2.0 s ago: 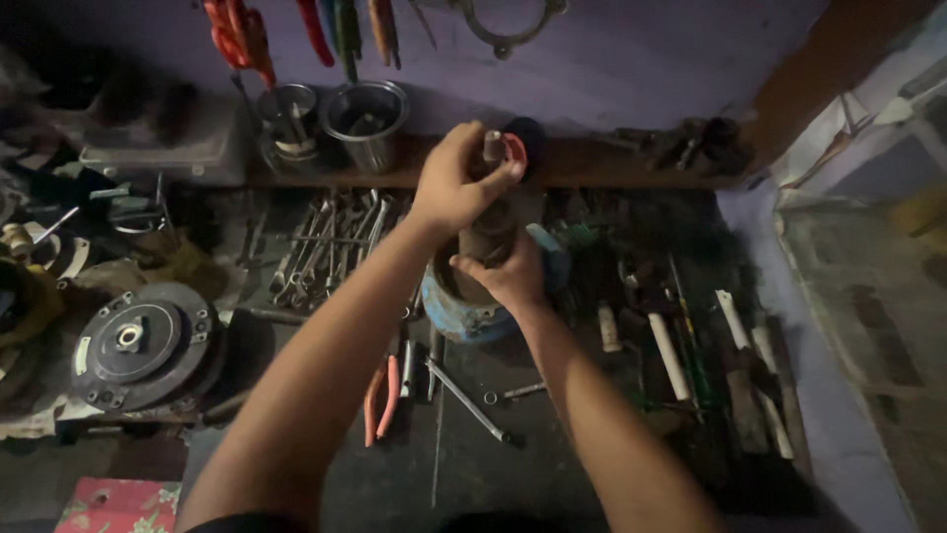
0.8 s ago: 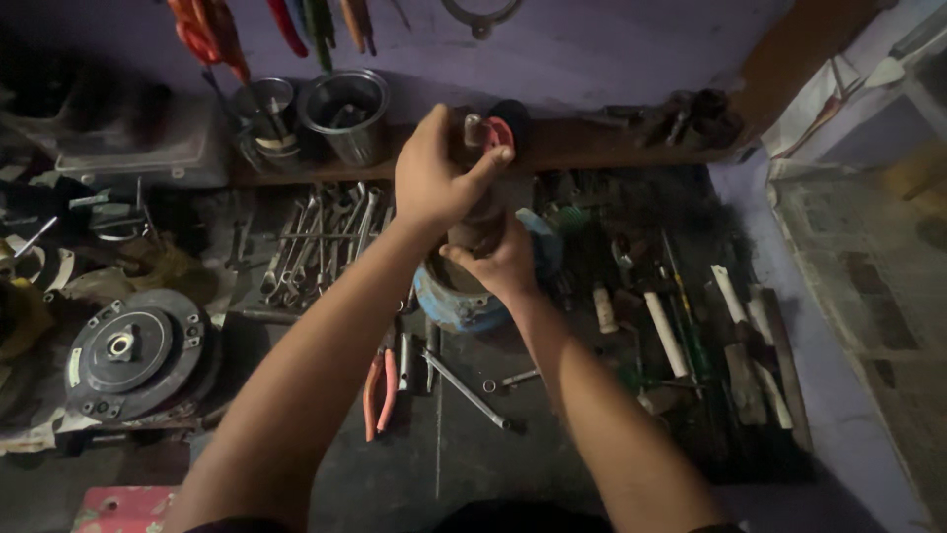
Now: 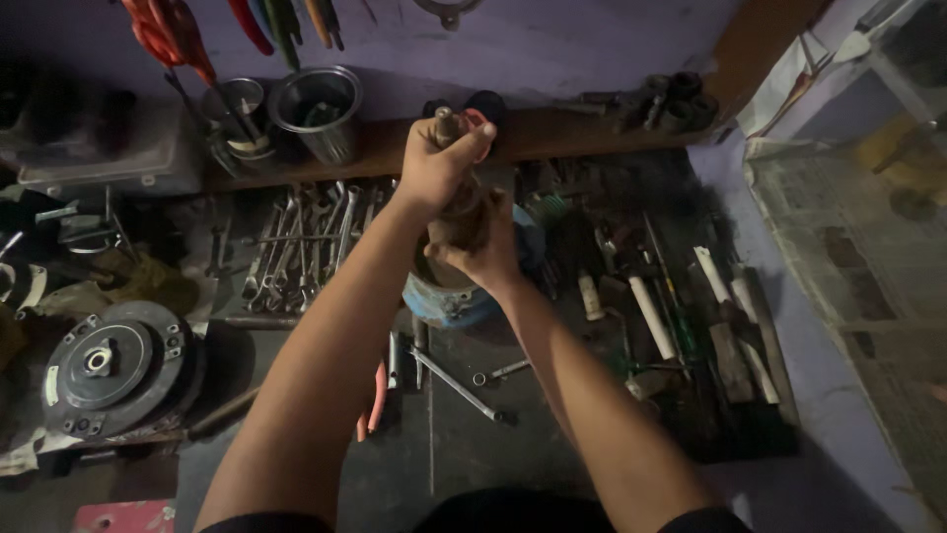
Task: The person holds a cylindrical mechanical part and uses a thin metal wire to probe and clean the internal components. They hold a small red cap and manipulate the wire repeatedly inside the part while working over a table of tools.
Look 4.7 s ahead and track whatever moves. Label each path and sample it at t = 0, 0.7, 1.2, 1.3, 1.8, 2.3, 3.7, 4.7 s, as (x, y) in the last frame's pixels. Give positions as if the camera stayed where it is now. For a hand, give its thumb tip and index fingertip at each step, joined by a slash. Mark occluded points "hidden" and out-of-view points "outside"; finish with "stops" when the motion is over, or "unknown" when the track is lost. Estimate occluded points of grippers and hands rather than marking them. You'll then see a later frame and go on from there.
right hand: (425, 249)/(468, 185) (437, 274)/(466, 199) (432, 284)/(472, 202) (434, 285)/(478, 200) (439, 268)/(476, 196) (465, 258)/(491, 196) (433, 243)/(454, 206) (420, 255)/(458, 187)

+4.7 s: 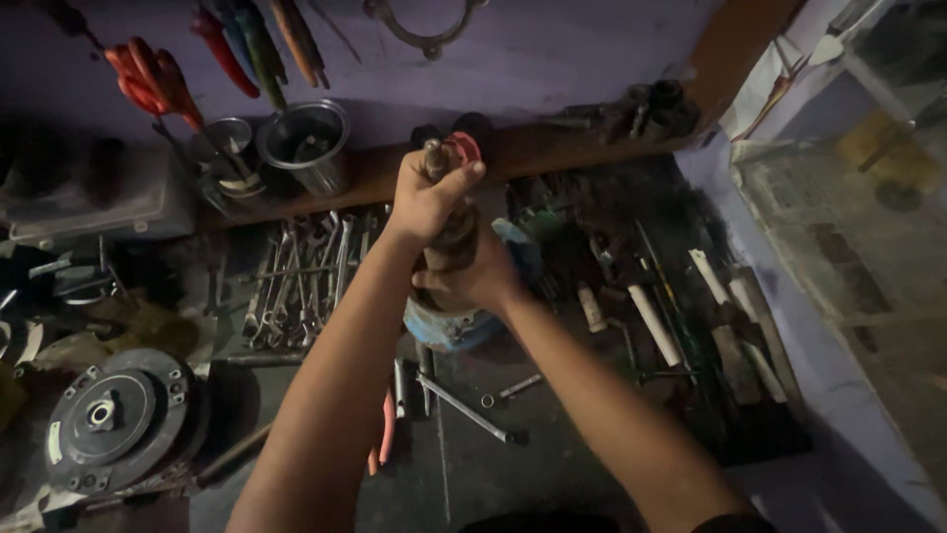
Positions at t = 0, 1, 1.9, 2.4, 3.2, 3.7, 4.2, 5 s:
right hand: (419, 284)/(452, 214) (427, 270)/(459, 216) (418, 265)/(452, 199) (480, 229)/(472, 200) (492, 248)/(488, 202) (491, 244)/(507, 216) (482, 231)/(487, 202) (483, 226)/(473, 208)

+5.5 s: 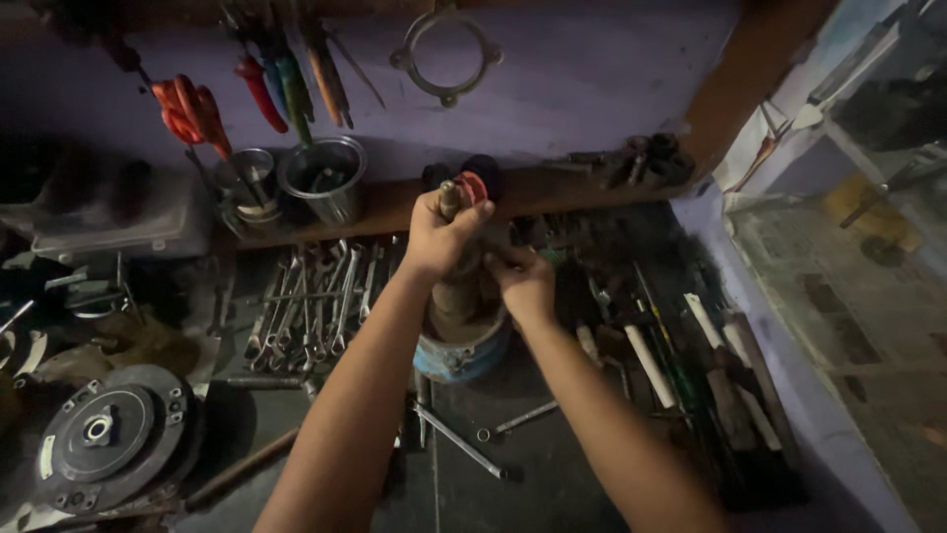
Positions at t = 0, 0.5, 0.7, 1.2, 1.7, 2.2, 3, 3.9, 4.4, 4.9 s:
left hand: (489, 204)/(464, 220) (486, 203)/(472, 214) (488, 205)/(464, 218) (487, 208)/(460, 223) (487, 201)/(470, 213) (487, 201)/(465, 215) (484, 210)/(462, 225) (474, 225)/(461, 229) (480, 224)/(466, 227) (481, 216)/(469, 224)
right hand: (491, 259)/(492, 249) (490, 271)/(486, 263) (490, 282)/(487, 271) (491, 270)/(494, 263) (478, 306)/(486, 266) (460, 296)/(470, 263) (461, 292)/(469, 257) (457, 288)/(474, 241) (455, 316)/(468, 280) (478, 297)/(491, 255)

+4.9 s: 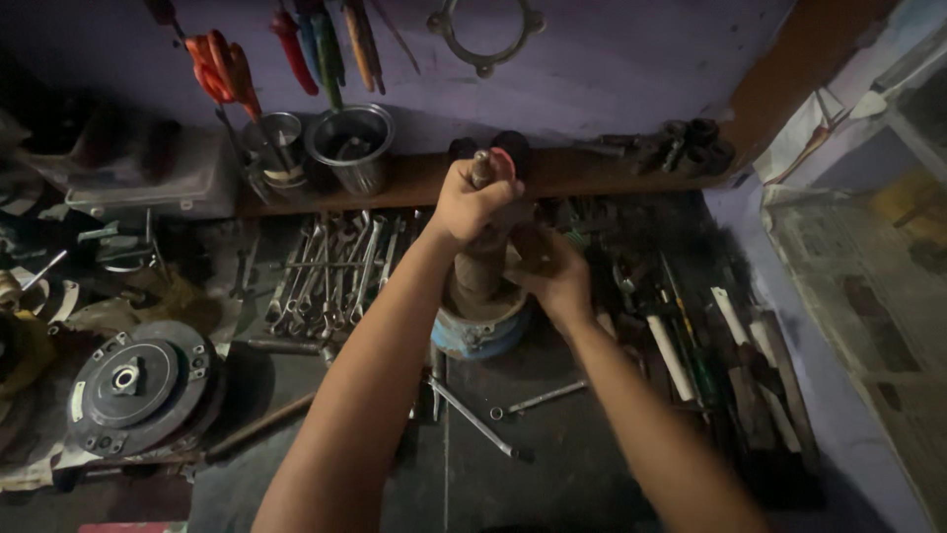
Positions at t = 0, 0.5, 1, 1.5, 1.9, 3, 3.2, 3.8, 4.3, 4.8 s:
left hand: (516, 186)/(502, 194) (515, 162)/(507, 170) (489, 176)/(499, 147) (510, 174)/(477, 155) (485, 219)/(489, 175) (516, 196)/(468, 188) (498, 200)/(475, 164) (519, 195)/(477, 170) (525, 127)/(505, 167) (522, 132)/(500, 171)
right hand: (504, 270)/(521, 229) (467, 271)/(491, 232) (459, 275)/(498, 239) (460, 276)/(489, 239) (457, 276)/(493, 234) (453, 280)/(504, 231) (454, 279)/(505, 232) (452, 278)/(498, 230) (454, 278)/(497, 236) (455, 269)/(495, 208)

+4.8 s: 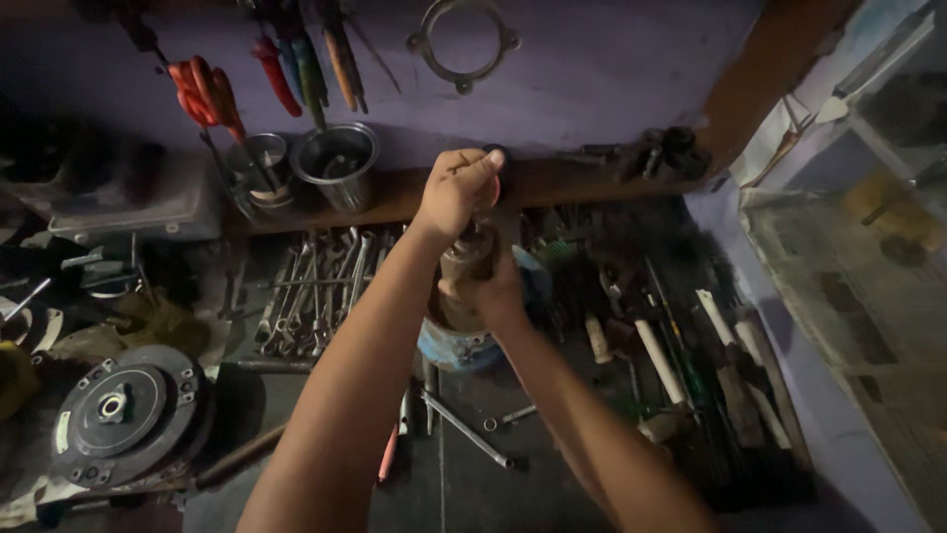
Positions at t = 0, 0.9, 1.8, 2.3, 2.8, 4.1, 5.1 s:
right hand: (438, 287)/(476, 225) (508, 266)/(511, 228) (450, 315)/(473, 256) (445, 320)/(478, 255) (456, 312)/(478, 254) (463, 297)/(463, 223) (524, 182)/(461, 209)

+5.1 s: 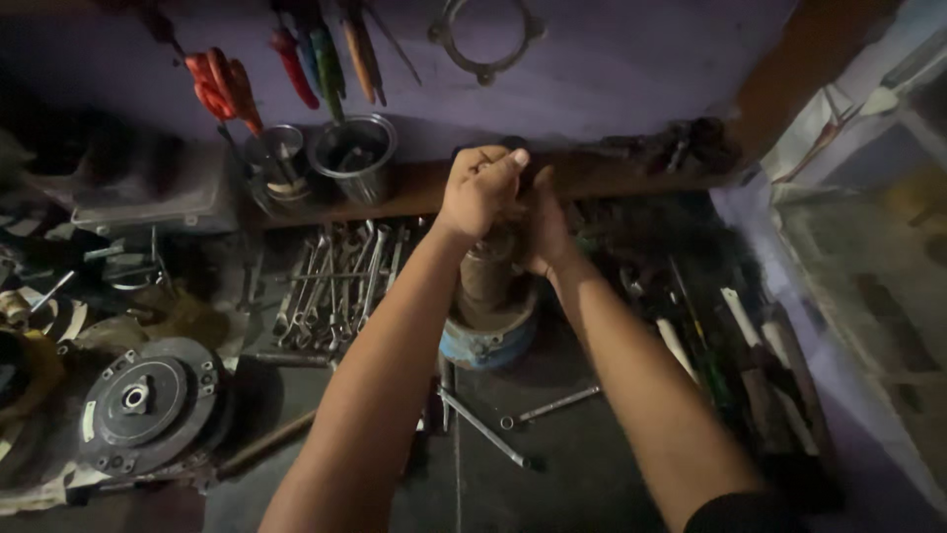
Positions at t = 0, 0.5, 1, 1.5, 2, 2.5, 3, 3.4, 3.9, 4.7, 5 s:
left hand: (521, 149)/(506, 186) (521, 143)/(498, 180) (520, 143)/(505, 180) (517, 144)/(496, 180) (518, 143)/(494, 178) (518, 137)/(502, 177) (497, 127)/(502, 162) (496, 213)/(499, 176) (485, 201)/(477, 163) (504, 219)/(507, 182) (518, 219)/(478, 170)
right hand: (548, 173)/(482, 200) (527, 234)/(523, 206) (525, 249)/(520, 220) (508, 254)/(520, 203) (481, 286)/(499, 218) (483, 304)/(497, 243) (482, 283)/(495, 246) (490, 302)/(494, 250) (482, 301)/(490, 248) (475, 308)/(487, 245) (476, 307)/(491, 243)

